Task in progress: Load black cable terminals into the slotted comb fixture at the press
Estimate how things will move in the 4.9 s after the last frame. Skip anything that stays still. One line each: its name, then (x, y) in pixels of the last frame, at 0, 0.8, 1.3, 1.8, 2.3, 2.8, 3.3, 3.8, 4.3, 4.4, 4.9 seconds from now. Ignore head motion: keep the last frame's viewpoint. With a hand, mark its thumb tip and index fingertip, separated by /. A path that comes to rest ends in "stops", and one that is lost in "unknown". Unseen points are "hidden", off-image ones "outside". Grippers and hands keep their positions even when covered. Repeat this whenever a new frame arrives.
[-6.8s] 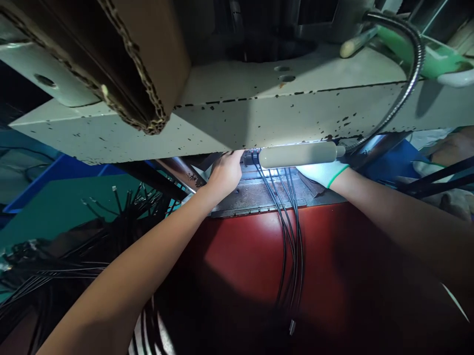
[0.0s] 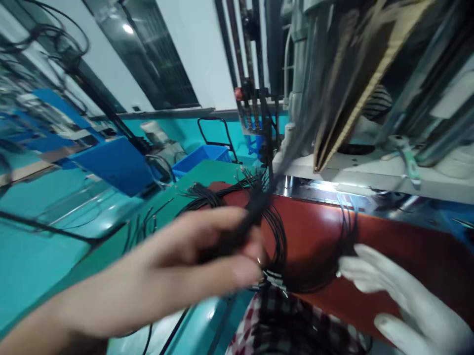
slotted metal comb fixture bar: hidden hidden (320, 210) (327, 229) (325, 226) (325, 228) (325, 226) (332, 222) (329, 230) (332, 227) (332, 225)
bunch of black cables with metal terminals: (248, 222) (381, 283) (365, 272) (351, 285) (353, 281) (336, 286) (339, 288) (334, 292) (337, 291) (336, 293) (338, 289)
left hand: (251, 255)/(249, 245) (348, 270)/(330, 266) (311, 212)/(307, 210) (330, 220)/(330, 236) (335, 218)/(327, 234) (336, 217)/(328, 230) (335, 218)/(327, 230) (337, 221)/(325, 232) (335, 221)/(330, 235) (335, 223)/(328, 235) (339, 222)/(326, 235)

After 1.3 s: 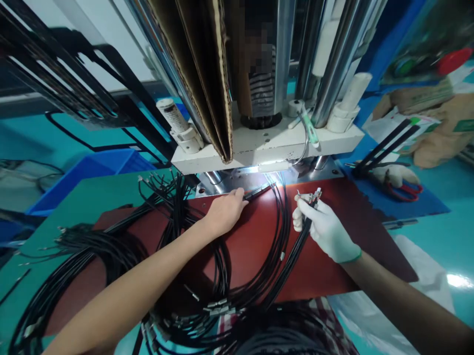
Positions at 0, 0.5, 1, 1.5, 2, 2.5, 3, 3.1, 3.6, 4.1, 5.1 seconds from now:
slotted metal comb fixture bar: (253, 194) (258, 219) (255, 217) (257, 218) (257, 216) (262, 209) (261, 218) (263, 214) (261, 213) stops
bunch of black cables with metal terminals: (298, 247) (286, 275) (288, 268) (275, 283) (278, 282) (275, 288) (277, 287) (277, 287) (280, 279) (278, 277) (275, 280)
left hand: (245, 201)/(242, 200) (259, 209)/(261, 226) (261, 205)/(260, 224) (263, 203)/(261, 219) (263, 203)/(260, 219) (265, 207)/(258, 222) (264, 206)/(264, 223) (264, 209)/(262, 223) (265, 209)/(259, 225) stops
right hand: (296, 200)/(295, 202) (261, 233)/(269, 244) (266, 237)/(273, 250) (248, 247)/(256, 262) (253, 247)/(259, 263) (251, 248)/(257, 266) (252, 252)/(259, 271) (252, 253)/(258, 270) (268, 249)/(276, 243) (266, 243)/(270, 243) (266, 240)/(266, 229)

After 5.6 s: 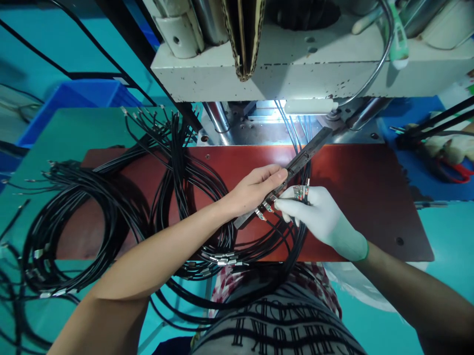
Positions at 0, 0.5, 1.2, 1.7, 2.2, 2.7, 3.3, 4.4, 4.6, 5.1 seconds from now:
slotted metal comb fixture bar: (283, 177) (288, 179) (279, 171) (282, 180) (288, 178) (286, 185) (286, 187) (284, 181) (284, 184) (282, 186)
left hand: (294, 170)/(281, 189) (295, 181)/(277, 192) (289, 165)/(275, 183) (292, 172)/(281, 191) (293, 179)/(275, 191) (293, 179)/(286, 195) (296, 184)/(279, 197) (292, 177)/(281, 191) (294, 181)/(282, 194) (292, 185)/(276, 196)
right hand: (275, 201)/(287, 218) (278, 205)/(285, 219) (294, 201)/(296, 196) (281, 195)/(287, 209) (288, 196)/(291, 196) (294, 192)/(295, 212) (307, 188)/(298, 200) (342, 189)/(337, 196) (314, 188)/(315, 196) (301, 188)/(306, 209)

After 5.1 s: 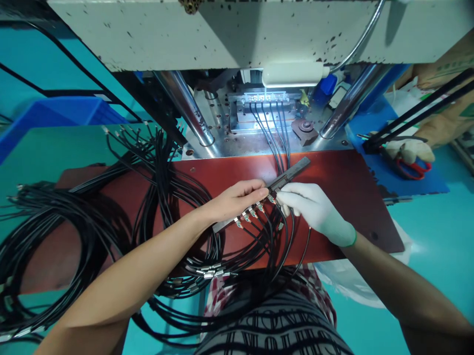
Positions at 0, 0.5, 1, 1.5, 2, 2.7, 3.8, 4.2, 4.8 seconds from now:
slotted metal comb fixture bar: (263, 193) (259, 192) (248, 179) (255, 184) (256, 189) stops
bunch of black cables with metal terminals: (273, 248) (271, 245) (262, 256) (274, 240) (274, 239) (272, 240) (267, 244) (261, 252) (258, 257)
small black-handled pick tool: hidden hidden hidden hidden hidden (294, 196) (280, 204) (265, 219) (259, 223)
left hand: (272, 191)/(259, 203) (270, 188)/(258, 199) (253, 175)/(246, 193) (266, 181)/(251, 194) (266, 189)/(252, 198) stops
right hand: (279, 193)/(286, 213) (344, 207)/(338, 210) (372, 172)/(356, 175) (279, 179)/(283, 192) (276, 183)/(282, 196) (281, 188)/(283, 189) (270, 197)/(275, 199) (258, 209)/(264, 216) (252, 213)/(258, 219)

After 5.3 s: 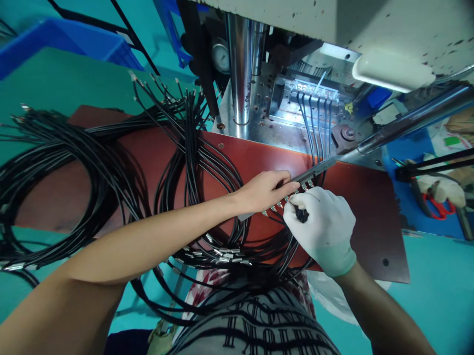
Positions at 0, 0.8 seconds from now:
bunch of black cables with metal terminals: (285, 250) (303, 246)
left hand: (301, 185)/(281, 193) (318, 192)/(296, 198)
right hand: (293, 201)/(294, 205) (329, 189)/(315, 178)

